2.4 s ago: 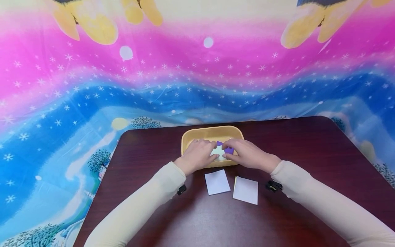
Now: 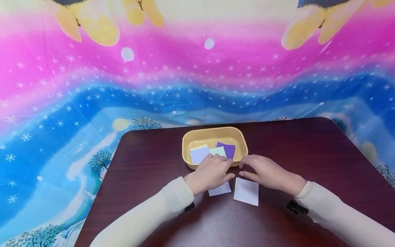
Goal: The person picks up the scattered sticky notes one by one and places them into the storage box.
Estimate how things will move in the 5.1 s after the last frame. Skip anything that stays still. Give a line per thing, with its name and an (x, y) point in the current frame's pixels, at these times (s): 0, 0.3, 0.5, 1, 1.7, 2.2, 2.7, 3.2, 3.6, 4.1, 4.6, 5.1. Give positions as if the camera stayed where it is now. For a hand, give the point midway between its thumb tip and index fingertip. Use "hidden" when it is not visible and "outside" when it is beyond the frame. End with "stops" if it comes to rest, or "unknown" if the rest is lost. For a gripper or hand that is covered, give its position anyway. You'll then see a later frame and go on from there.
white sticky note pad with yellow edge: (246, 191) (246, 191) (246, 191) (246, 191) (246, 191) (247, 192) (247, 192) (248, 188) (249, 187) (250, 186) (254, 182) (256, 178)
left hand: (234, 172) (235, 176) (236, 179) (236, 185) (235, 189) (235, 190) (234, 190) (234, 191) (234, 191) (234, 190) (236, 189) (239, 185)
right hand: (242, 173) (243, 177) (243, 180) (244, 181) (247, 186) (249, 187) (248, 188) (250, 184) (250, 182) (251, 181) (255, 177) (257, 174)

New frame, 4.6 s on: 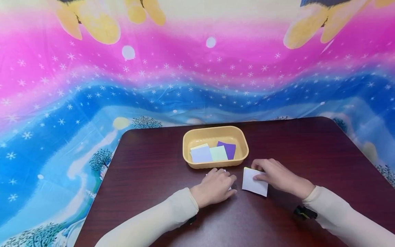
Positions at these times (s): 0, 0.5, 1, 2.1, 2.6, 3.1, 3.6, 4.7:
white sticky note pad with yellow edge: (255, 182) (257, 178) (259, 173) (259, 164) (258, 159) (255, 156) (251, 152) (242, 146)
left hand: (237, 188) (240, 185) (241, 181) (241, 170) (238, 164) (237, 160) (234, 156) (227, 150)
right hand: (256, 177) (257, 173) (259, 168) (260, 159) (259, 154) (256, 151) (252, 147) (244, 141)

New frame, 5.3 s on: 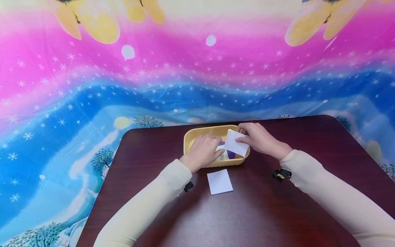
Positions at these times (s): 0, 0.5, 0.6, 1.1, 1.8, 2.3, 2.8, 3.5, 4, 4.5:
white sticky note pad with yellow edge: (237, 143) (233, 143) (232, 144) (229, 147) (228, 149) stops
left hand: (225, 147) (221, 147) (220, 147) (216, 146) (213, 148) (212, 148) stops
right hand: (239, 137) (235, 138) (234, 139) (231, 142) (229, 145) (228, 142) (225, 141) (224, 140) stops

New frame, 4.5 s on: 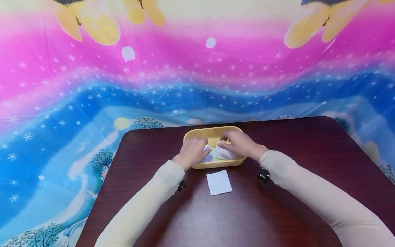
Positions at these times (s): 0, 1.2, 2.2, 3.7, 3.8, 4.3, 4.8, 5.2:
left hand: (210, 148) (211, 150) (210, 154) (212, 161) (212, 162) (214, 167) (216, 168) (217, 170)
right hand: (222, 143) (222, 147) (221, 153) (221, 161) (221, 162) (222, 166) (223, 170) (224, 170)

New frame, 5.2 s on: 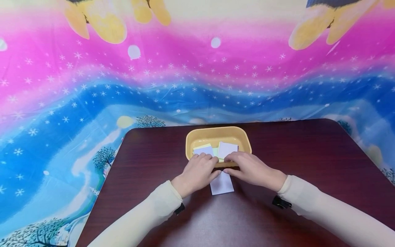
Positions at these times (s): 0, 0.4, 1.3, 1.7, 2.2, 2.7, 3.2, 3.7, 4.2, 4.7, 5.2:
left hand: (220, 169) (222, 172) (223, 179) (222, 178) (221, 180) (221, 183) (221, 184) (221, 185) (222, 182) (224, 180) (227, 180)
right hand: (226, 169) (228, 170) (230, 175) (230, 177) (230, 180) (230, 181) (230, 181) (230, 179) (231, 177) (232, 175) (233, 171)

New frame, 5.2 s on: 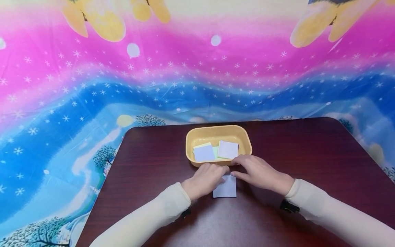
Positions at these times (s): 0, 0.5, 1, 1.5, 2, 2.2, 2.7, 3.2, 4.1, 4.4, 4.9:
white sticky note pad with blue edge: (225, 186) (225, 182) (226, 178) (225, 173) (223, 169) (223, 167) (221, 164) (219, 159) (215, 151) (212, 148) (211, 146)
left hand: (228, 179) (230, 176) (231, 172) (229, 167) (227, 161) (226, 160) (225, 156) (223, 152) (218, 144) (215, 141) (213, 139)
right hand: (233, 171) (233, 168) (235, 163) (237, 157) (238, 155) (238, 154) (237, 150) (235, 148) (233, 144) (231, 143) (228, 143)

